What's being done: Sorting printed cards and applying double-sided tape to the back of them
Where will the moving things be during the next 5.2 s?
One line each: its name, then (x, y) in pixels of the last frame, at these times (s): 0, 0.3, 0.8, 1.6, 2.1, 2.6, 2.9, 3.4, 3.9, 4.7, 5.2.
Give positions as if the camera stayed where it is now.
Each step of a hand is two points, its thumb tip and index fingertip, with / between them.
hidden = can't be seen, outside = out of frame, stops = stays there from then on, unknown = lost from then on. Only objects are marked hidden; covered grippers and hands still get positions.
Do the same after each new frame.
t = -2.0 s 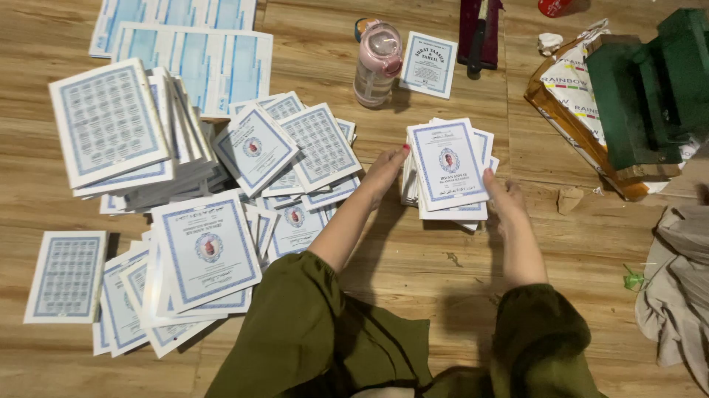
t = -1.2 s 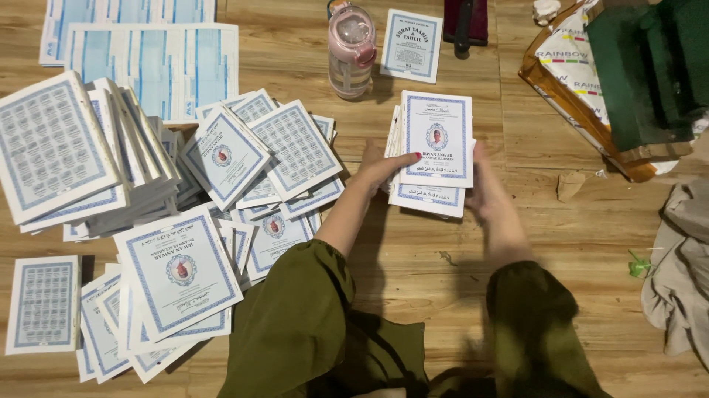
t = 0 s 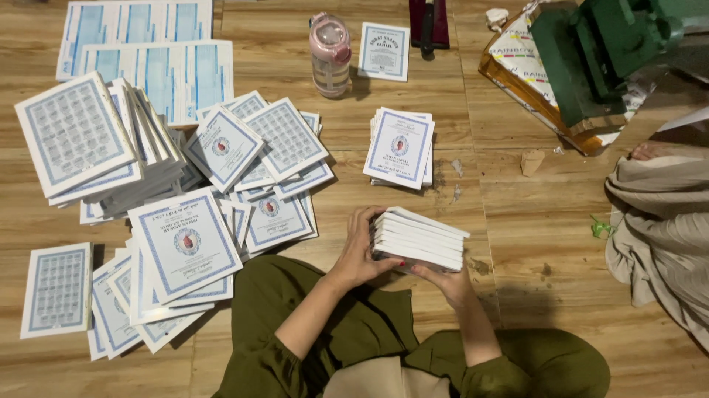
stack of blue-bordered booklets: (419, 240) (412, 254) (417, 174) (407, 133) (404, 133) (404, 133) (404, 133) (404, 133) (404, 133) hidden hidden
small bunch of portrait-cover booklets: (222, 147) (222, 147) (222, 147) (222, 147) (226, 143) (284, 163) (374, 203) (406, 245) (422, 239) (409, 134) (409, 134)
left hand: (404, 267)/(384, 210) (393, 280)/(383, 222) (407, 189)/(378, 154) (394, 142)/(354, 139) (237, 153)/(214, 146) (273, 163)/(271, 117) (364, 214)/(356, 204) (380, 234)/(374, 232) (359, 219)/(372, 222) (247, 149)/(214, 152) (234, 129)/(227, 146)
right hand: (408, 270)/(436, 232) (395, 280)/(420, 247) (413, 195)/(436, 176) (421, 137)/(457, 139) (253, 144)/(266, 129) (302, 148)/(301, 134) (423, 186)/(448, 163) (447, 245)/(444, 240) (467, 246)/(470, 237) (347, 115)/(349, 101) (267, 139)/(310, 136)

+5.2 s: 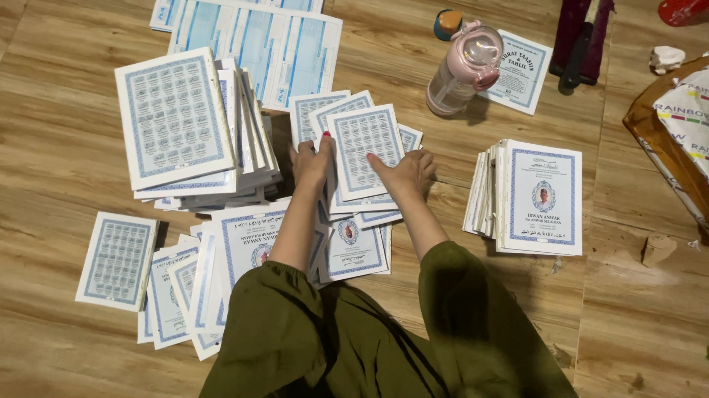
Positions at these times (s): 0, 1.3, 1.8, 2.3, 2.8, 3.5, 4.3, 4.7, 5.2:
bunch of blue-bordered booklets: (364, 154) (500, 355) (478, 335) (496, 376) (536, 367) (477, 335) (478, 325) (463, 315) (471, 319)
left hand: (330, 133)/(312, 144) outside/(485, 307) (471, 386)/(468, 306) outside (441, 343)/(483, 341) (464, 329)/(464, 318) (459, 301)/(447, 296) stops
right hand: (365, 156)/(410, 158) (492, 369)/(527, 342) (466, 363)/(494, 339) outside/(528, 375) outside/(548, 370) (511, 353)/(519, 349) (519, 351)/(536, 347) (530, 360)/(548, 338) (522, 360)/(530, 348)

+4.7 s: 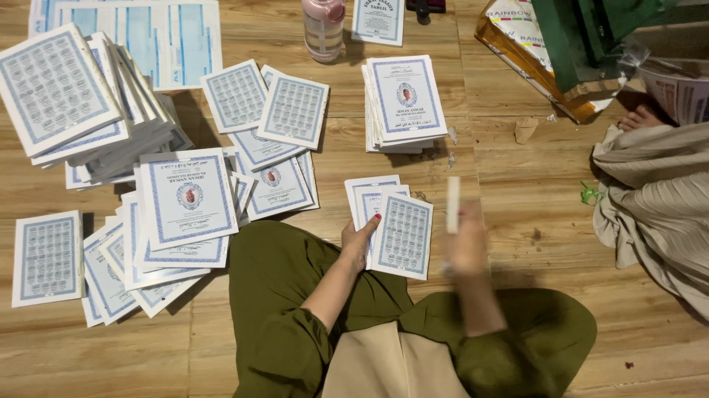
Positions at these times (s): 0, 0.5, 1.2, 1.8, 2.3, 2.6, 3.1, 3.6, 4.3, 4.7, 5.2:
bunch of blue-bordered booklets: (392, 228) (398, 227) (390, 224) (411, 240) (422, 238) (414, 244) (413, 266) (422, 225) (421, 202) (425, 100) (420, 91)
left hand: (382, 214)/(373, 216) (382, 216)/(374, 217) (369, 204)/(376, 215) (396, 222)/(396, 225) (397, 230)/(386, 224) (408, 244)/(407, 220) (400, 221)/(397, 239) (395, 272)/(396, 184) (410, 217)/(393, 184) (346, 91)/(313, 72) (246, 121)/(223, 118)
right hand: (443, 236)/(452, 216) (440, 242)/(445, 231) (410, 243)/(422, 220) (416, 242)/(422, 237) (449, 242)/(460, 237) (434, 263)/(429, 247) (417, 274)/(411, 232) (438, 250)/(463, 222) (422, 225)/(442, 198) (442, 106)/(457, 95) (306, 129)/(325, 127)

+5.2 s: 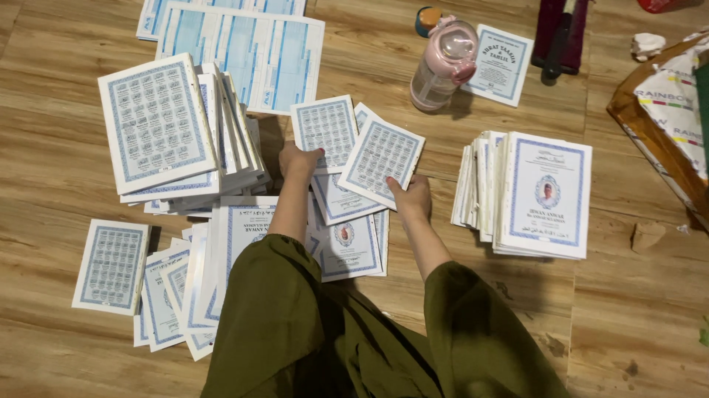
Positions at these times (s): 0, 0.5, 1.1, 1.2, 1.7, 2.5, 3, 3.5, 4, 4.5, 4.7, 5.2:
blue-bordered booklet: (381, 161) (358, 148) (406, 114) (382, 111) (371, 179) (542, 191) stops
blue-bordered booklet: (343, 197) (343, 197) (352, 184) (351, 185) (344, 178) hidden hidden hidden hidden hidden hidden hidden
blue-bordered booklet: (363, 115) (363, 115) (363, 115) (363, 115) (363, 115) (363, 115) (378, 155) (392, 148) (360, 251) (376, 266) (310, 282) (270, 285)
few portrait-cover booklets: (347, 242) (347, 242) (347, 242) (347, 242) (347, 242) (347, 242) (347, 242) (347, 242) (338, 238) (376, 228) (288, 247) (255, 268)
left hand: (323, 155)/(300, 145) (329, 149)/(326, 149) (310, 133)/(300, 147) (300, 135)/(302, 150) (350, 164)/(328, 161) (422, 134)/(408, 115) (347, 169)/(331, 170) (367, 117)/(366, 124) (247, 270)/(202, 258) (245, 265)/(201, 246) (220, 251)/(198, 246) (235, 270)/(200, 261)
right hand: (386, 181)/(405, 180) (374, 161)/(391, 149) (412, 143)/(430, 114) (399, 154)/(401, 139) (378, 192)/(409, 174) (570, 207)/(598, 186) (385, 182)/(389, 160) (414, 165)/(415, 149) (357, 251)/(395, 234) (388, 242)/(413, 227) (329, 261)/(345, 246) (268, 263)/(286, 249)

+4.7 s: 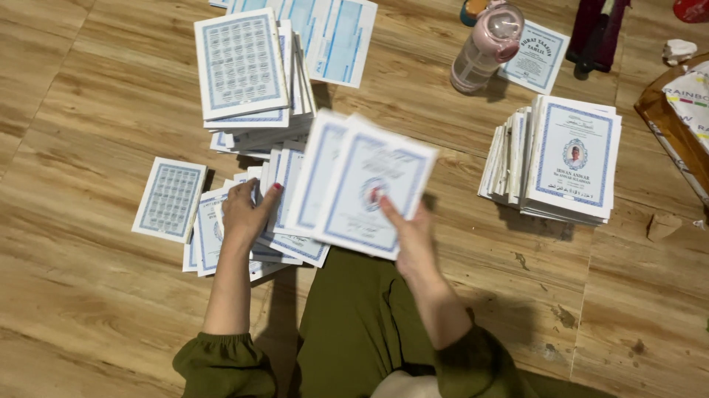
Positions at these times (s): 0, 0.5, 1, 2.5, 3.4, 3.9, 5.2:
blue-bordered booklet: (374, 192) (327, 209) (459, 227) (460, 145) (460, 145) (460, 145) hidden
few portrait-cover booklets: (343, 180) (307, 202) (463, 215) (453, 154) (453, 154) (453, 154) hidden
booklet with blue grid cover: (364, 184) (364, 184) (364, 184) (363, 185) (315, 203) (314, 201) (458, 147)
left hand: (278, 185)/(254, 183) (295, 196)/(258, 193) (427, 243)/(418, 190) (346, 172)/(325, 149) (292, 205)/(261, 193) (285, 196)/(259, 178) (284, 202)/(273, 195)
right hand: (378, 196)/(391, 188) (320, 198)/(333, 193) (454, 252)/(465, 228) (395, 213)/(393, 213) (312, 220)/(351, 214) (316, 192)/(333, 193) (367, 200)/(377, 186)

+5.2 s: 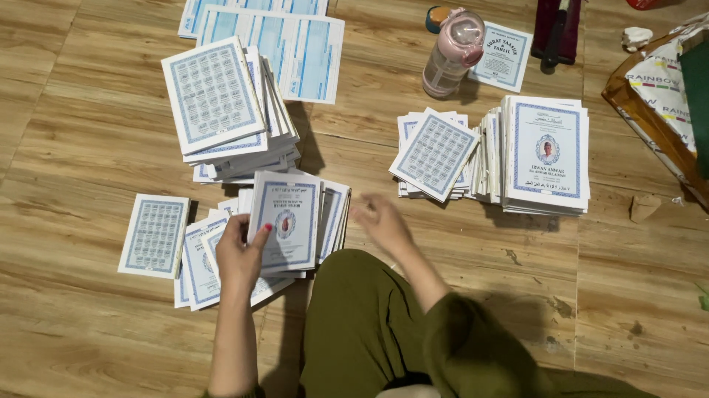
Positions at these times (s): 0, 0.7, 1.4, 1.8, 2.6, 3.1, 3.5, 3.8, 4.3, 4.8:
booklet with portrait cover: (286, 222) (438, 139) (436, 139) (436, 139) hidden hidden hidden hidden hidden hidden
few portrait-cover booklets: (330, 219) (330, 219) (310, 214) (372, 190) (427, 138) (427, 138) hidden hidden hidden hidden
few booklets with grid cover on top: hidden hidden hidden (318, 210) (313, 206) (384, 189) (428, 130) stops
bunch of booklets with grid cover on top: (222, 252) (222, 252) (222, 252) (222, 252) (222, 252) (222, 252) (222, 252) (247, 260) (255, 242) (285, 273)
left hand: (268, 227)/(257, 221) (396, 157)/(373, 136) (279, 231)/(273, 213) (282, 241)/(235, 222) (316, 231)/(297, 229) (362, 226)/(346, 199) (303, 180)/(278, 155) (230, 268)/(202, 264) (254, 243)/(229, 240) (213, 255)/(230, 262)
right hand: (352, 216)/(361, 199) (441, 186)/(437, 189) (320, 218)/(340, 211) (383, 200)/(396, 188) (333, 229)/(348, 220) (370, 219)/(375, 210) (435, 164)/(469, 139) (316, 212)/(338, 203) (255, 254)/(301, 234) (304, 269)/(317, 249)

